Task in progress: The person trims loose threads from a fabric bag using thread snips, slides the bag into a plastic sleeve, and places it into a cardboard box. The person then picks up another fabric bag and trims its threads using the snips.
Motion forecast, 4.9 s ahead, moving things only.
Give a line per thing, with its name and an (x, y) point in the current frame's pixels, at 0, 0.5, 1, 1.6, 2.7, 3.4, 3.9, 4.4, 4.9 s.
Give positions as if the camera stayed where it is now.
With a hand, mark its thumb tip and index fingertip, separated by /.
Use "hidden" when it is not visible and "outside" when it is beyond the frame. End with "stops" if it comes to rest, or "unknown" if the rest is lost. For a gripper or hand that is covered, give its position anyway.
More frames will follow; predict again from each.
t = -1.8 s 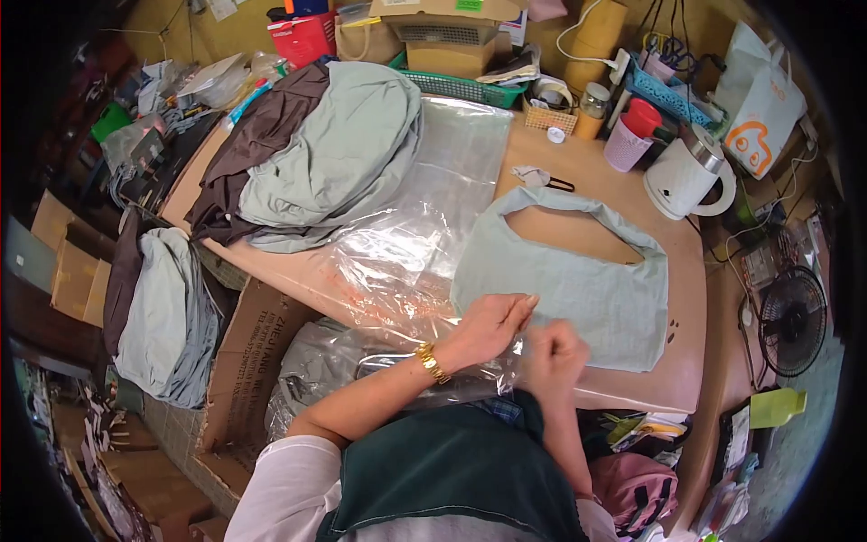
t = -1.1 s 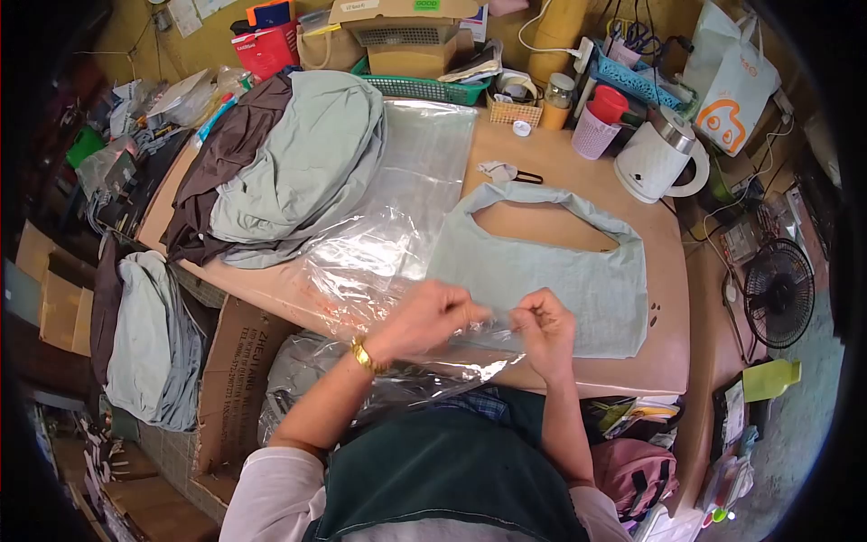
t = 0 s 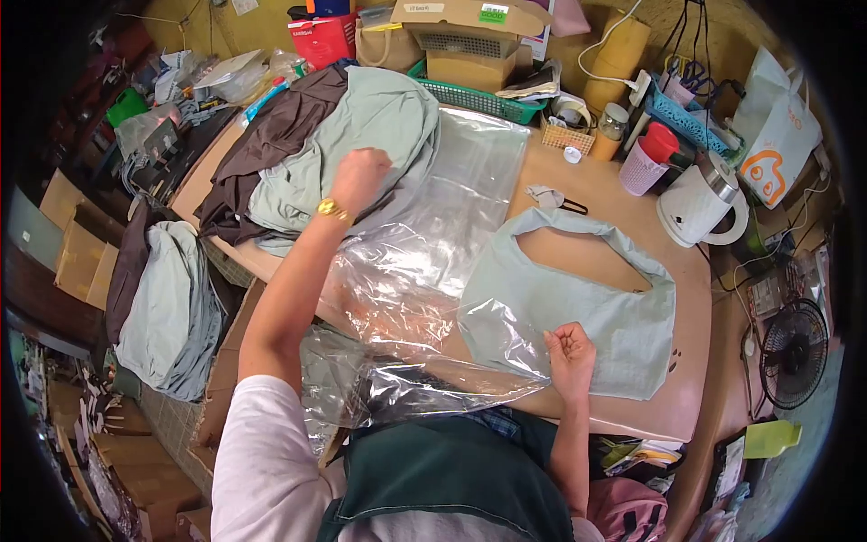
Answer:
clear plastic sleeve: (427, 352) (423, 356) (424, 359) (423, 359) (431, 359) (429, 364) (426, 364) (428, 367) (436, 368)
left hand: (383, 170)/(384, 167) (264, 227)/(261, 210) (263, 228)/(253, 244) (360, 195)/(357, 186) (350, 178)/(337, 194) (214, 258)/(176, 225) (366, 195)/(358, 189) (484, 308)/(496, 294) (459, 209)/(452, 208)
right hand: (547, 333)/(553, 342) (544, 333)/(550, 342) (544, 335)/(550, 342) (543, 337)/(549, 343) (540, 334)/(548, 343) (541, 335)/(547, 343) (540, 333)/(549, 342) (535, 350)/(542, 356) (555, 357)/(561, 365)

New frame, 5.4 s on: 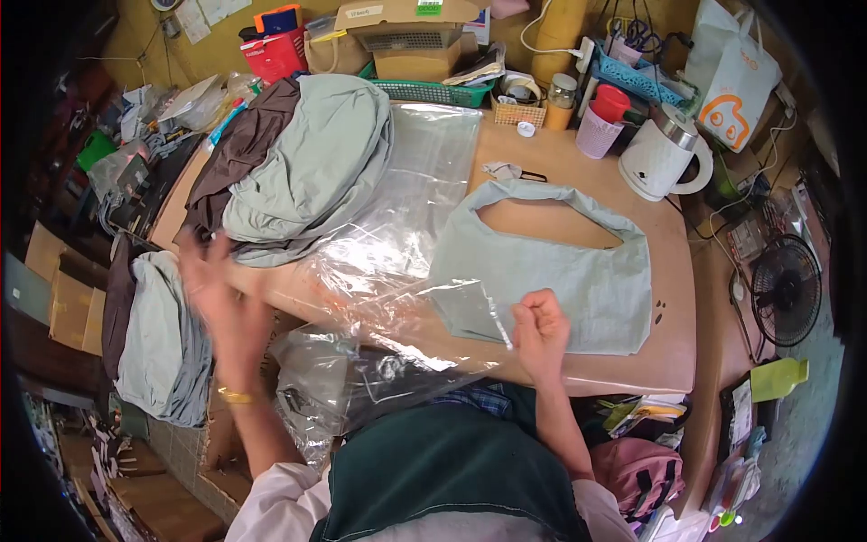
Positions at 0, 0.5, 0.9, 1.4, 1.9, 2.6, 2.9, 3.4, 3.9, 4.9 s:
clear plastic sleeve: (400, 352) (497, 355) (537, 367) (531, 369) (510, 364) (503, 361) (488, 356) (484, 343) (490, 356) (480, 347)
left hand: (267, 273)/(225, 234) (527, 335)/(503, 313) (539, 345)/(513, 340) (530, 366)/(532, 316) (530, 323)/(527, 326) (510, 304)/(500, 318) (503, 314)/(494, 322) (491, 293)/(489, 301) (488, 293)/(486, 314) (494, 300)/(484, 315)
right hand: (515, 305)/(521, 310) (628, 321)/(622, 327) (692, 366)/(694, 367) (553, 350)/(564, 353) (537, 334)/(549, 328) (533, 221)/(542, 199) (491, 172)/(505, 168) (489, 271)/(510, 272) (521, 318)/(531, 327) (514, 307)/(517, 317)

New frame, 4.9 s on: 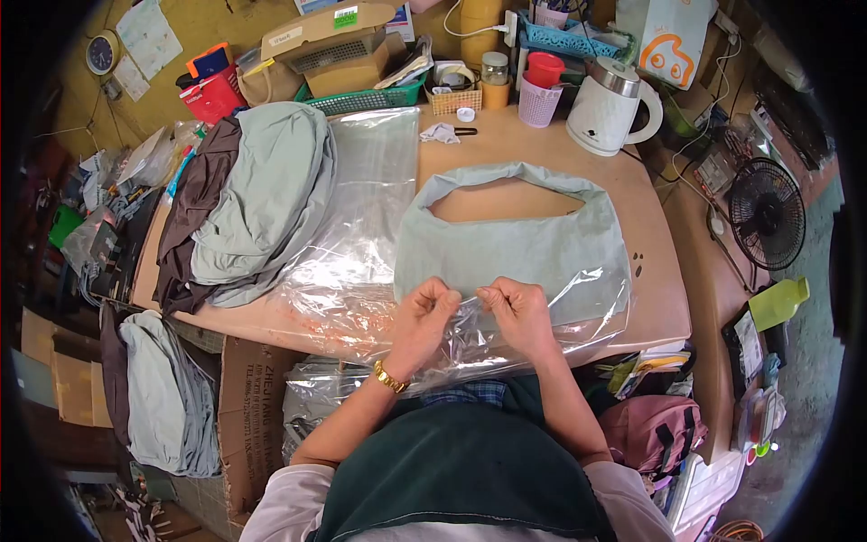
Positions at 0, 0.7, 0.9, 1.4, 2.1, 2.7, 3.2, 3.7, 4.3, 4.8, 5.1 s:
clear plastic sleeve: (454, 339) (458, 340) (433, 371) (465, 363) (478, 347) (476, 364) (400, 325) (412, 326) (460, 314) (446, 313) (429, 306)
left hand: (456, 289)/(450, 307) (449, 302)/(446, 324) (324, 246)/(349, 275) (348, 306)/(351, 311) (299, 361)/(337, 336) (361, 344)/(359, 340) (277, 225)/(314, 225) (288, 217)/(308, 217) (331, 252)/(363, 232) (341, 246)/(365, 258) (332, 227)/(349, 235)
right hand: (479, 291)/(486, 301) (487, 346)/(506, 348) (522, 412)/(522, 405) (551, 344)/(541, 348) (639, 311)/(607, 329) (661, 328)/(636, 331) (559, 377)/(543, 375) (553, 413)/(533, 402) (603, 359)/(591, 369) (571, 309)/(562, 294) (539, 367)/(529, 363)

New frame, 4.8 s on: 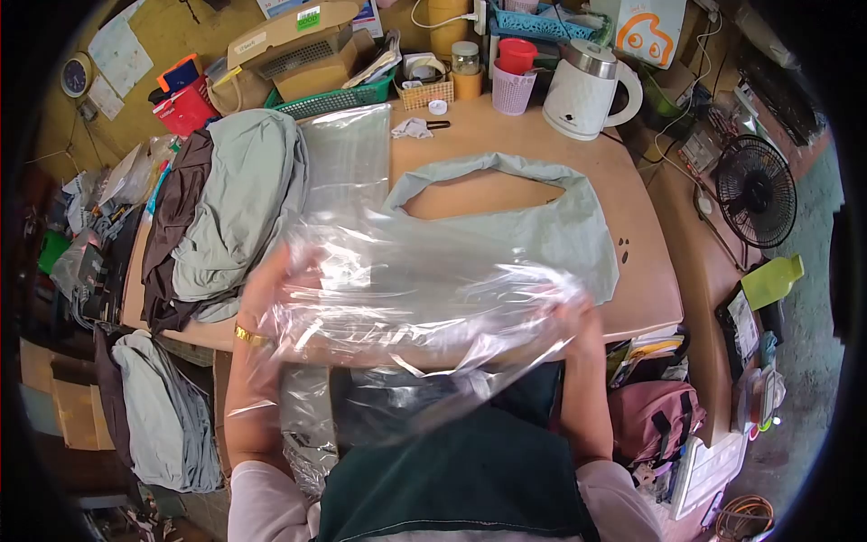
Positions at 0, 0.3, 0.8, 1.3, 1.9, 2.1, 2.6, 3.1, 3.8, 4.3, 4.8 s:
clear plastic sleeve: (420, 318) (403, 312) (398, 309) (414, 307) (415, 349) (459, 340) (348, 222) (372, 232) (360, 239) (313, 249) (392, 202)
pale green fabric shoulder bag: (499, 252) (499, 252) (499, 252) (499, 252) (499, 252) (499, 252) (499, 252) (509, 275) (496, 262) (501, 266) (586, 269)
left hand: (307, 258)/(334, 268) (299, 238)/(317, 244) (294, 252)/(302, 252) (312, 296)/(326, 277) (254, 371)/(292, 349) (331, 416)/(340, 373) (448, 296)/(430, 276) (477, 313)/(447, 286) (398, 368)/(394, 344) (201, 278)/(199, 264) (341, 235)/(353, 204)
right hand: (553, 304)/(544, 289) (522, 367)/(513, 362) (567, 310)/(543, 322) (552, 309)/(527, 317) (587, 383)/(549, 344) (647, 338)/(610, 292) (513, 281)/(513, 246) (580, 349)/(576, 323) (469, 259)/(469, 245) (472, 252)/(478, 238) (638, 272)/(651, 290)

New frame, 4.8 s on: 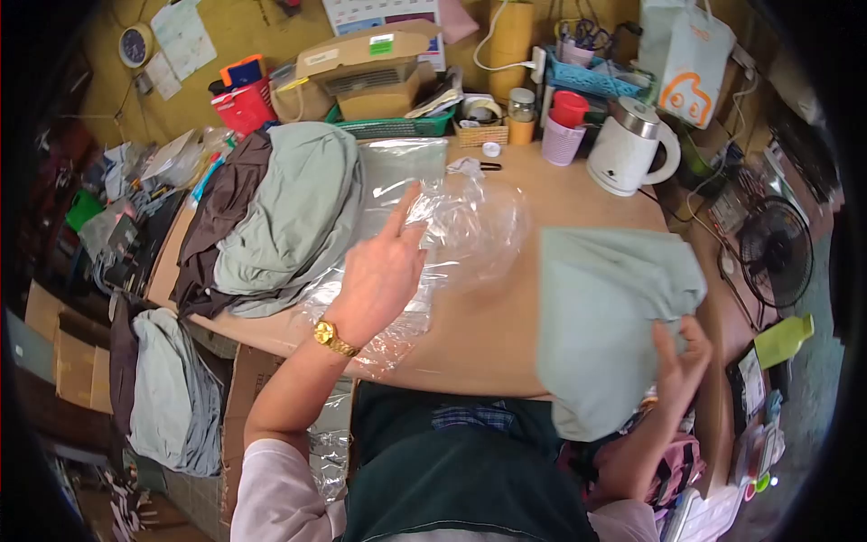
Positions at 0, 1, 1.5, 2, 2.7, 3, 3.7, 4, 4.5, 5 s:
clear plastic sleeve: (454, 237) (577, 226) (543, 323) (512, 339) (614, 318) (615, 320) (611, 328) (595, 343) (565, 354) (560, 344)
pale green fabric shoulder bag: (612, 318) (564, 214) (520, 309) (488, 328) (588, 300) (599, 306) (600, 305) (583, 321) (533, 333) (516, 327)
left hand: (404, 260)/(419, 233) (512, 381)/(553, 327) (485, 436)/(534, 417) (602, 260)/(584, 245) (631, 369)/(656, 309) (534, 366)/(526, 296) (531, 405)/(543, 370) (498, 370)/(506, 348) (476, 341)/(450, 298) (448, 295)/(454, 302)
right hand: (658, 323)/(668, 340) (615, 230)/(625, 202) (521, 286)/(539, 247) (457, 321)/(463, 275) (581, 283)/(599, 247) (561, 284)/(572, 251) (532, 263)/(554, 227) (510, 295)/(529, 256) (582, 305)/(606, 276) (555, 305)/(576, 268)

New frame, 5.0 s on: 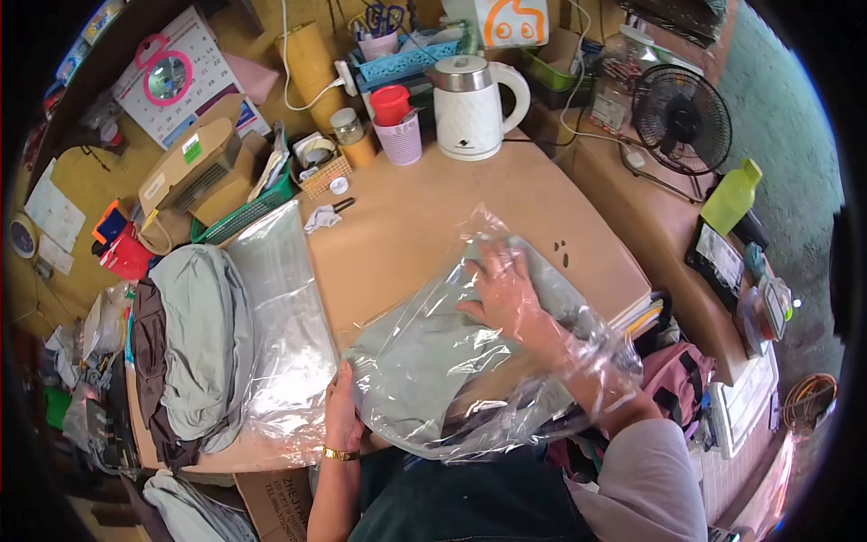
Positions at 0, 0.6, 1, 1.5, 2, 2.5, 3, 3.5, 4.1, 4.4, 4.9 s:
clear plastic sleeve: (481, 350) (470, 331) (474, 340) (462, 348) (444, 359) (357, 305) (369, 337) (390, 355) (372, 361) (392, 339) (389, 336)
pale green fabric shoulder bag: (447, 339) (433, 309) (449, 318) (436, 327) (418, 340) (313, 315) (326, 360) (337, 383) (332, 384) (363, 352) (359, 342)
left hand: (348, 361)/(361, 361) (368, 378)/(372, 367) (354, 329)/(349, 321) (345, 339)/(338, 326) (347, 346)/(342, 354) (256, 349)/(265, 346) (314, 425)/(316, 424) (266, 354)/(255, 334) (401, 290)/(388, 250) (501, 263)/(496, 258) (442, 299)/(435, 287)
right hand: (453, 317)/(458, 267) (443, 269)/(454, 227) (472, 395)/(451, 354) (470, 360)/(459, 346) (498, 427)/(467, 390) (446, 355)/(424, 332) (467, 289)/(471, 287) (489, 283)/(479, 291) (433, 341)/(420, 346) (401, 312)/(380, 300) (381, 317)/(373, 305)

